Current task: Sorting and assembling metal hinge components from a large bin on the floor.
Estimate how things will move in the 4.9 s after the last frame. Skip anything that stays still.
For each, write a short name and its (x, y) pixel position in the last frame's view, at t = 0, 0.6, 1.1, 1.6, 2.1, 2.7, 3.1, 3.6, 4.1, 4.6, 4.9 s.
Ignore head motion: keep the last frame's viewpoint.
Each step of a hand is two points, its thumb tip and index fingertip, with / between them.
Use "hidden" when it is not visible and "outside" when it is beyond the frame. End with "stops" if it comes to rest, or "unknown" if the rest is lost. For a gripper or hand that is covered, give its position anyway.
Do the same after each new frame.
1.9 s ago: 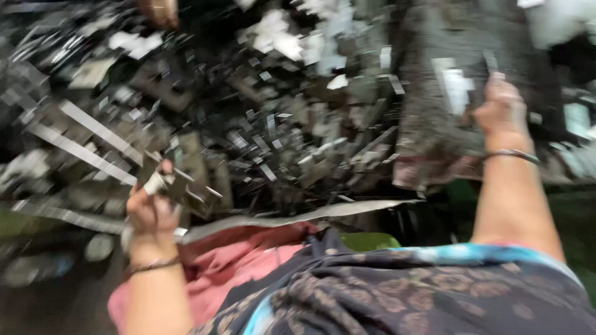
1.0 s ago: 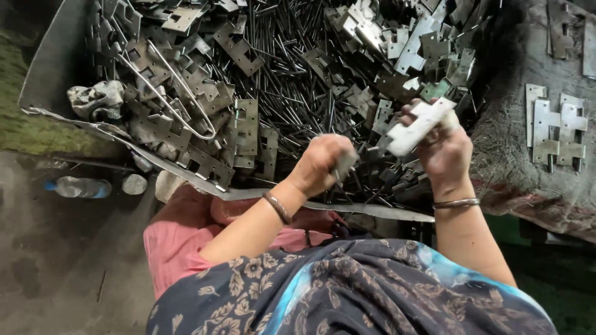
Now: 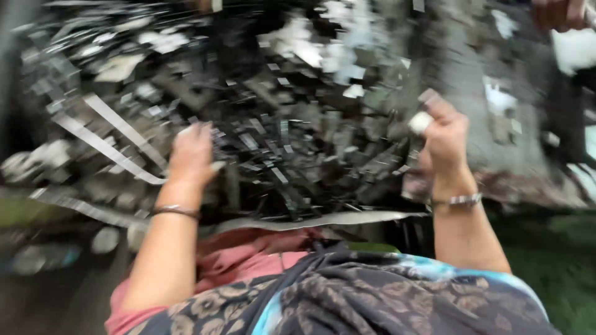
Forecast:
notched steel hinge leaf: (415, 116) (472, 102) hidden hidden hidden hidden hidden hidden hidden hidden hidden
notched steel hinge leaf: (419, 112) (478, 104) hidden hidden hidden hidden hidden hidden hidden hidden hidden
notched steel hinge leaf: hidden (222, 167) (165, 153) (278, 182) (187, 169) (243, 185) (263, 180) (434, 116) (463, 109) stops
notched steel hinge leaf: hidden hidden (325, 124) (325, 128) (327, 136) (362, 128) (281, 176) (436, 117) (472, 110) stops
notched steel hinge leaf: hidden hidden hidden hidden hidden hidden hidden hidden (239, 168) (150, 155) (224, 152)
notched steel hinge leaf: hidden hidden hidden hidden hidden hidden hidden hidden hidden (327, 159) (363, 126)
left hand: (222, 164)/(207, 123) (220, 149)/(223, 141) (184, 157)/(156, 113) (268, 179)/(274, 174) (186, 148)/(190, 148) (262, 181)/(261, 164) (251, 164)/(262, 154) (236, 180)/(225, 147) (240, 160)/(233, 145) (123, 132)/(134, 119) (246, 152)/(232, 153)
right hand: (417, 115)/(421, 92) (338, 170)/(325, 151) (329, 163)/(318, 154) (336, 140)/(320, 133) (342, 146)/(331, 140) (369, 141)/(369, 139) (287, 188)/(276, 168) (428, 116)/(434, 90) (377, 134)/(373, 112) (339, 160)/(325, 151) (373, 122)/(369, 105)

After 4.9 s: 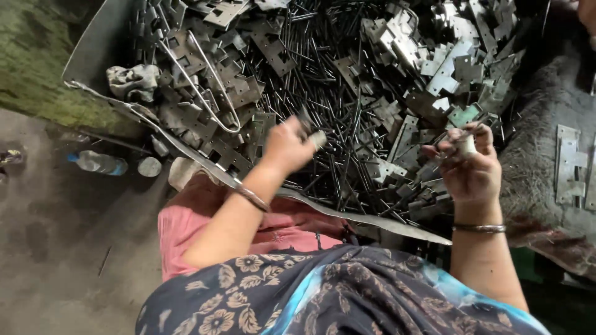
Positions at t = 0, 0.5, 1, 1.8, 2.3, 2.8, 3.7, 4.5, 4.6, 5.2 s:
notched steel hinge leaf: (305, 126) (297, 149) (379, 151) (567, 150) (567, 150) (567, 150) hidden hidden hidden hidden
notched steel hinge leaf: (456, 145) (404, 143) (389, 153) (584, 152) hidden hidden hidden hidden hidden hidden
notched steel hinge leaf: hidden hidden hidden (304, 132) (271, 117) (291, 120) (405, 142) (581, 158) stops
notched steel hinge leaf: hidden hidden hidden (438, 164) (478, 154) (454, 141) (413, 147) (574, 154) stops
notched steel hinge leaf: hidden hidden hidden hidden hidden hidden hidden (366, 130) (382, 126) (315, 147)
left hand: (322, 133)/(306, 130) (310, 130)/(317, 123) (343, 165)/(351, 140) (312, 138)/(313, 116) (286, 119)/(279, 78) (308, 136)/(302, 134) (320, 146)/(296, 142) (326, 115)/(343, 123) (321, 122)/(337, 122) (328, 145)/(331, 133)
right hand: (469, 144)/(471, 126) (403, 143)/(400, 124) (404, 162)/(393, 136) (437, 184)/(426, 161) (479, 147)/(493, 121) (467, 138)/(454, 134) (431, 169)/(419, 137) (458, 167)/(477, 153) (427, 186)/(422, 164) (427, 187)/(411, 182)

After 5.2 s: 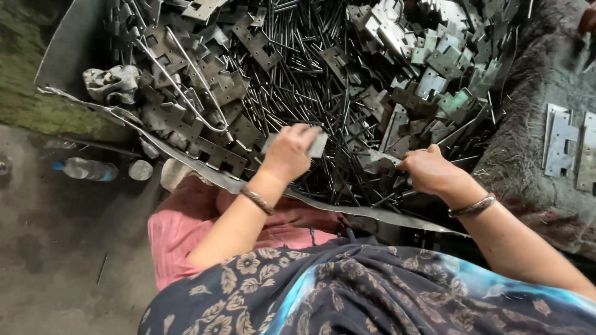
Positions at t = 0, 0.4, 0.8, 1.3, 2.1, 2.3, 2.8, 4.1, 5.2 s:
notched steel hinge leaf: (300, 144) (317, 133) (277, 126) (301, 158) (444, 122) outside (562, 152) stops
notched steel hinge leaf: (389, 162) (412, 174) (432, 115) (438, 133) (449, 125) outside (569, 154) stops
notched steel hinge leaf: hidden hidden hidden hidden hidden hidden (289, 125) (329, 136) (293, 161)
notched steel hinge leaf: hidden hidden hidden hidden hidden hidden hidden (371, 105) (348, 142)
left hand: (315, 141)/(318, 129) (313, 136)/(316, 126) (265, 110)/(269, 102) (311, 150)/(312, 140) (282, 165)/(272, 162) (280, 164)/(270, 158) (295, 124)/(297, 116) (308, 141)/(321, 131) (283, 158)/(281, 151)
right hand: (419, 177)/(402, 174) (432, 162)/(426, 159) (453, 128)/(447, 116) (446, 117)/(422, 106) (453, 146)/(454, 119) (590, 152)/outside (400, 145)/(408, 121) (376, 130)/(373, 104) (364, 146)/(345, 134)

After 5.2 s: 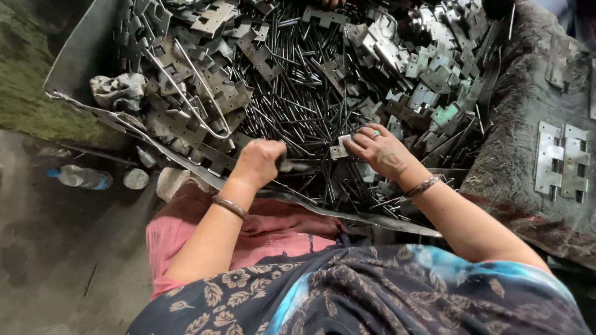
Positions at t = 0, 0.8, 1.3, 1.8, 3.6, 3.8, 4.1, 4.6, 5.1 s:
notched steel hinge leaf: (292, 166) (306, 163) (330, 149) (582, 147) hidden hidden hidden hidden hidden
notched steel hinge leaf: (346, 147) (385, 156) (335, 150) (586, 153) hidden hidden hidden hidden hidden
notched steel hinge leaf: hidden hidden hidden (252, 151) (302, 130) (285, 161) (323, 174) (316, 170) outside
notched steel hinge leaf: hidden hidden hidden hidden hidden (416, 141) (418, 148) (322, 173) outside
left hand: (283, 162)/(281, 155) (299, 145)/(316, 131) (337, 162)/(325, 138) (245, 162)/(257, 157) (319, 151)/(322, 143) (298, 149)/(298, 149) (334, 167)/(344, 152) (311, 158)/(319, 163) (258, 159)/(257, 154)
right hand: (362, 151)/(344, 139) (379, 183)/(375, 150) (346, 180)/(346, 166) (561, 172)/(591, 138) (357, 146)/(350, 119) (415, 133)/(417, 118) (418, 148)/(414, 135) (330, 205)/(319, 176) (583, 176)/outside

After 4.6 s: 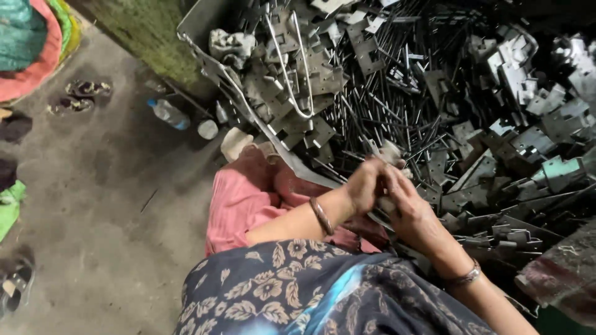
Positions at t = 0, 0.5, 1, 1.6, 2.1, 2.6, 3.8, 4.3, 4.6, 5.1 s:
notched steel hinge leaf: (386, 163) outside hidden hidden hidden hidden hidden hidden hidden hidden
notched steel hinge leaf: (391, 167) outside hidden hidden hidden hidden hidden hidden hidden hidden
notched steel hinge leaf: hidden hidden (392, 132) (431, 127) (429, 174) (421, 153) (498, 181) outside outside outside
notched steel hinge leaf: hidden hidden hidden hidden hidden (526, 157) (443, 180) outside outside outside
shiny steel hinge leaf: hidden hidden hidden hidden (461, 176) (471, 158) stops
notched steel hinge leaf: hidden hidden hidden hidden hidden (422, 148) (422, 148) (422, 148) (410, 142) (416, 175)
left hand: (384, 150)/(390, 159) (329, 136)/(330, 131) (365, 146)/(359, 135) (389, 147)/(385, 130) (371, 165)/(386, 161) (380, 152)/(375, 148) (398, 156)/(423, 152) (405, 145)/(399, 118) (401, 143)/(401, 135) (402, 171)/(417, 169)
right hand: (388, 201)/(389, 168) outside outside (443, 183)/(460, 177) (442, 172)/(451, 171) (486, 167)/(508, 152) (446, 204)/(454, 194) outside outside (542, 206)/(535, 193)

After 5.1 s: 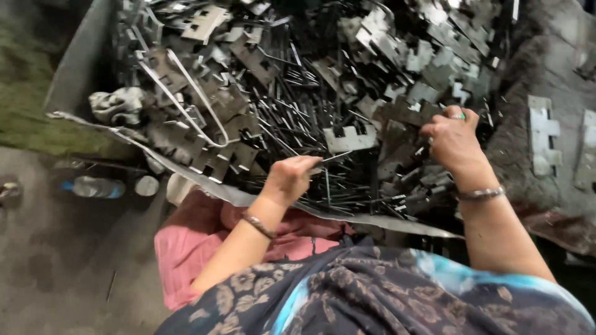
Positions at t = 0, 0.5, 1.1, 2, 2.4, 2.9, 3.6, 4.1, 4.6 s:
notched steel hinge leaf: (315, 166) (230, 143) (301, 160) (482, 135) (560, 128) (551, 140) stops
notched steel hinge leaf: (419, 115) (429, 135) (389, 160) (499, 140) (566, 132) (557, 141) stops
notched steel hinge leaf: hidden hidden hidden hidden (256, 154) (238, 148) (286, 167) (273, 153) (303, 155)
notched steel hinge leaf: hidden hidden hidden hidden hidden (387, 122) (391, 140) (380, 151) (312, 159)
left hand: (309, 164)/(319, 158) (255, 146)/(241, 113) (307, 167)/(315, 155) (267, 175)/(259, 169) (270, 165)/(261, 158) (216, 134)/(230, 129) (294, 166)/(298, 161) (273, 130)/(276, 128) (312, 150)/(315, 141)
right hand: (435, 141)/(425, 132) (451, 127)/(441, 109) (396, 155)/(394, 139) (465, 159)/(463, 127) (518, 153)/(527, 131) (397, 128)/(396, 101) (407, 124)/(397, 114) (384, 143)/(377, 131) (319, 176)/(304, 145)

